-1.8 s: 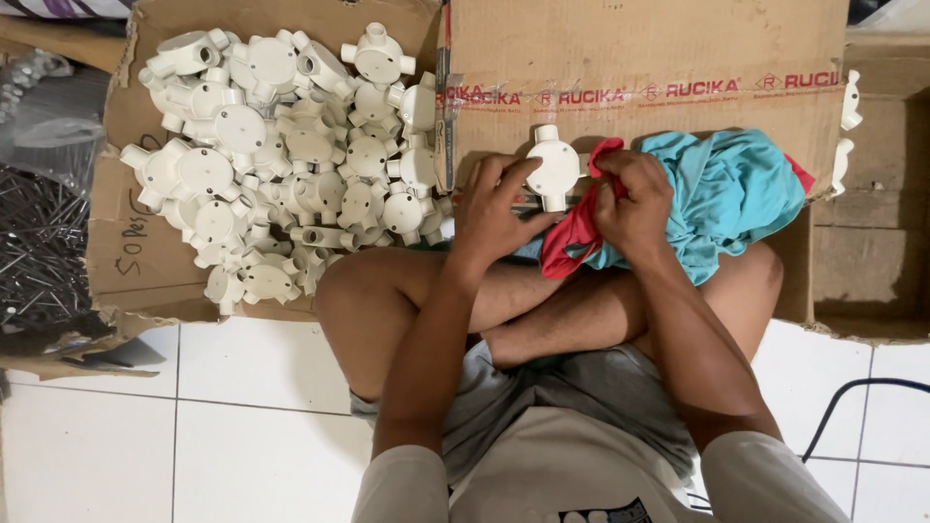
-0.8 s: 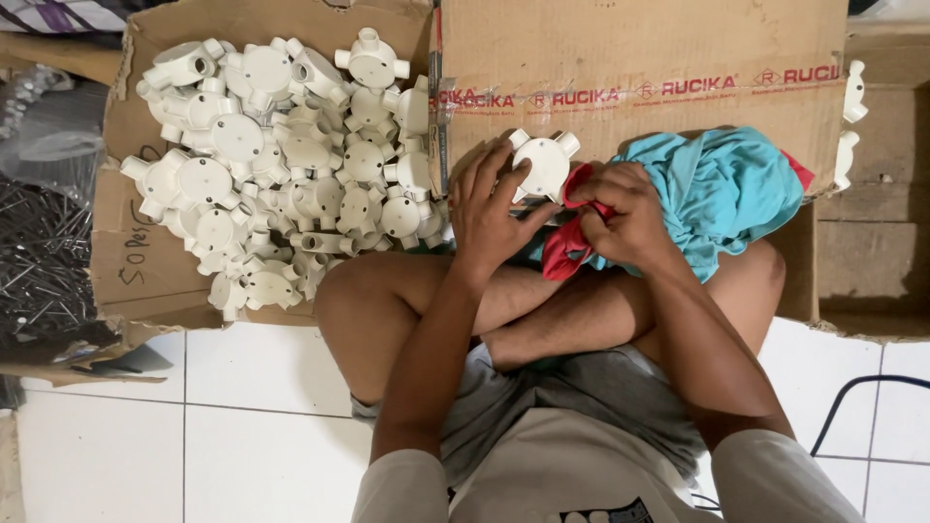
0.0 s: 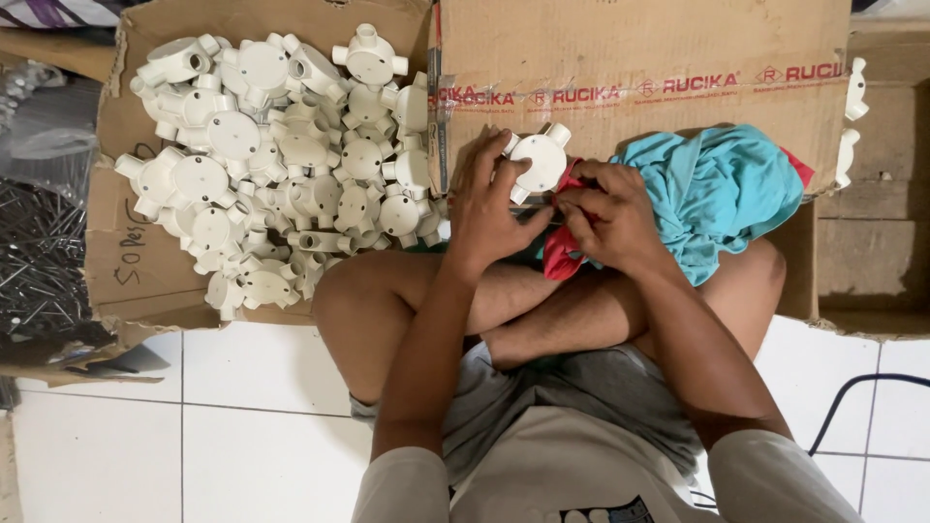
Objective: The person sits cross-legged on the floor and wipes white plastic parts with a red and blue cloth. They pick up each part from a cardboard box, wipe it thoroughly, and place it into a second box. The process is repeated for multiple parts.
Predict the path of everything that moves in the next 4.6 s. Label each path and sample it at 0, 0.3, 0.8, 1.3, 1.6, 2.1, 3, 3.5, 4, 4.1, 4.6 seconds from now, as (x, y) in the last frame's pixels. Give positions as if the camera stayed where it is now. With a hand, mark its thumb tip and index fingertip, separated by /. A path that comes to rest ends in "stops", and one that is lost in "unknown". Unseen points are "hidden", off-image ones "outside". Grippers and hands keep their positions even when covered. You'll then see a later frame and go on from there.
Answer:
left hand: (551, 205)/(526, 163) (543, 210)/(536, 177) stops
right hand: (565, 203)/(560, 201) (577, 190)/(572, 178) (575, 186)/(573, 165) (575, 186)/(570, 164) (577, 185)/(571, 164) (575, 186)/(571, 165) (576, 182)/(572, 166) (581, 165)/(577, 160) (579, 179)/(575, 172) stops

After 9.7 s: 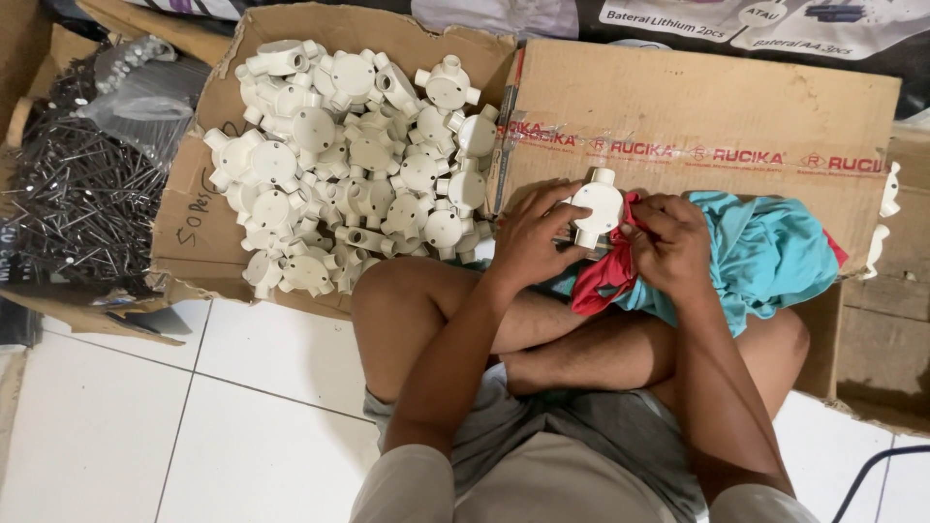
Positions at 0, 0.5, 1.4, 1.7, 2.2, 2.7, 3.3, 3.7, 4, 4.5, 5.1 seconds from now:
left hand: (589, 251)/(588, 214) (591, 250)/(590, 213) (592, 249)/(590, 212) (592, 249)/(590, 213) (592, 249)/(589, 212) (590, 247)/(588, 212) (589, 247)/(588, 211) (587, 248)/(586, 211) (592, 247)/(586, 210) (602, 246)/(585, 191) (599, 245)/(586, 193)
right hand: (621, 221)/(628, 210) (620, 222)/(626, 206) (620, 224)/(627, 203) (619, 225)/(628, 206) (622, 219)/(626, 209) (626, 213)/(622, 204) (621, 218)/(623, 205) (635, 222)/(626, 217) (643, 219)/(635, 212) (605, 240)/(602, 228) (613, 235)/(612, 222)

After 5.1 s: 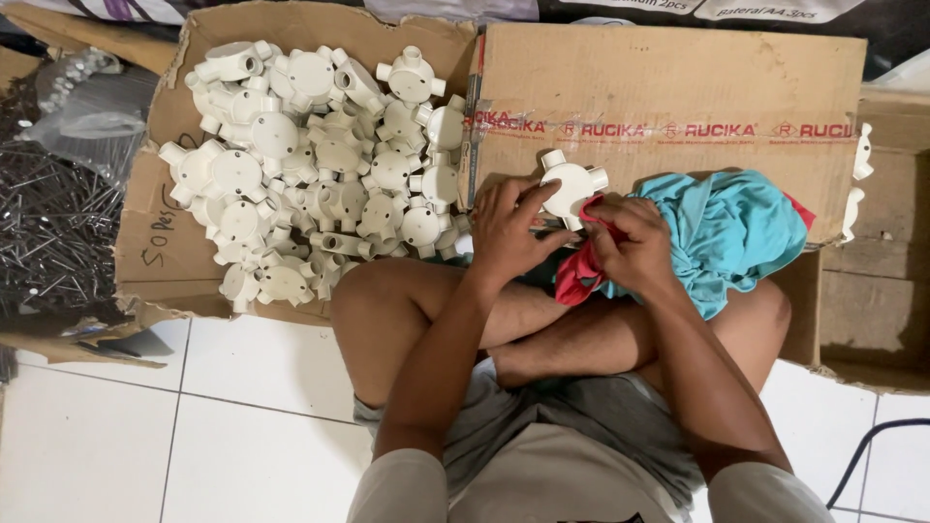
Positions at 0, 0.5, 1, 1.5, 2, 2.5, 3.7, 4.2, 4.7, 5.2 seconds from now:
red and blue cloth: (699, 235) (699, 235) (698, 236) (698, 234) (703, 234) (701, 234) (705, 235) (707, 237) stops
left hand: (575, 233)/(558, 182) (574, 233)/(559, 180) (577, 229)/(554, 181) (577, 228)/(554, 182) (580, 218)/(549, 201) (552, 240)/(570, 187) (567, 247)/(568, 193) stops
right hand: (588, 222)/(586, 209) (593, 243)/(584, 241) (589, 229)/(579, 224) (596, 227)/(589, 222) (621, 214)/(614, 209) (597, 235)/(587, 227) (592, 221)/(599, 203) (592, 231)/(594, 225) (636, 205)/(636, 204) (613, 204)/(610, 212)

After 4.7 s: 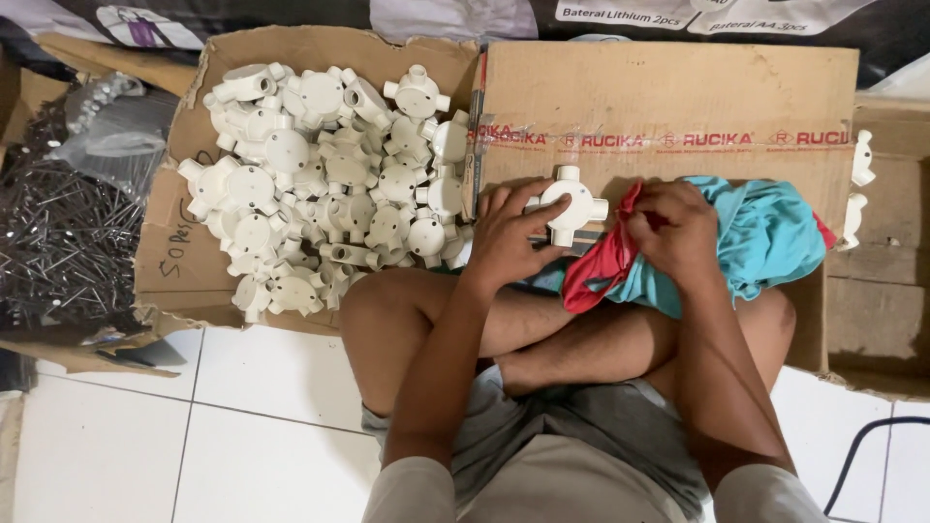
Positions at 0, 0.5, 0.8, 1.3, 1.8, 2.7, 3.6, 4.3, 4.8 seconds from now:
red and blue cloth: (718, 243) (711, 242) (700, 242) (704, 243) (692, 248) (694, 242) (685, 244) (707, 242) (708, 238)
left hand: (568, 250)/(571, 197) (566, 250)/(570, 200) (570, 251)/(566, 205) (575, 249)/(567, 196) (571, 236)/(562, 191) (570, 248)/(561, 213) (550, 235)/(563, 203) (572, 222)/(564, 195) (574, 226)/(560, 201)
right hand: (635, 212)/(635, 211) (612, 212)/(609, 219) (571, 229)/(575, 196) (614, 203)/(626, 182) (595, 254)/(593, 239) (583, 230)/(584, 207) (630, 206)/(640, 198) (587, 227)/(587, 200) (611, 213)/(618, 193)

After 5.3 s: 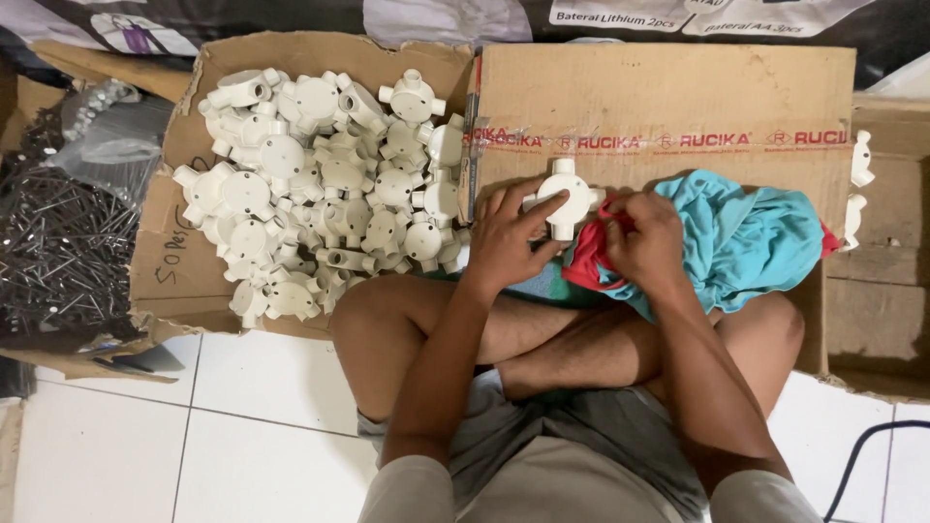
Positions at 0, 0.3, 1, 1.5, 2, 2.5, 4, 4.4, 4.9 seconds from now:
white plastic four-way junction box: (564, 199) (561, 199) (612, 198) (830, 191) outside outside (882, 146) (843, 151) (846, 144)
red and blue cloth: (708, 243) (705, 243) (721, 218) stops
left hand: (564, 241)/(569, 194) (569, 240)/(564, 193) (608, 255)/(599, 192) (793, 243)/(802, 161) (873, 227)/(916, 159) (857, 225)/(922, 171) (842, 169)/(864, 118) (815, 164)/(825, 130) (820, 161)/(824, 129)
right hand: (609, 218)/(609, 212) (598, 221)/(590, 210) (657, 228)/(677, 189) (849, 220)/(878, 204) outside outside (895, 187)/(908, 166) (850, 189)/(861, 168) (851, 186)/(860, 166)

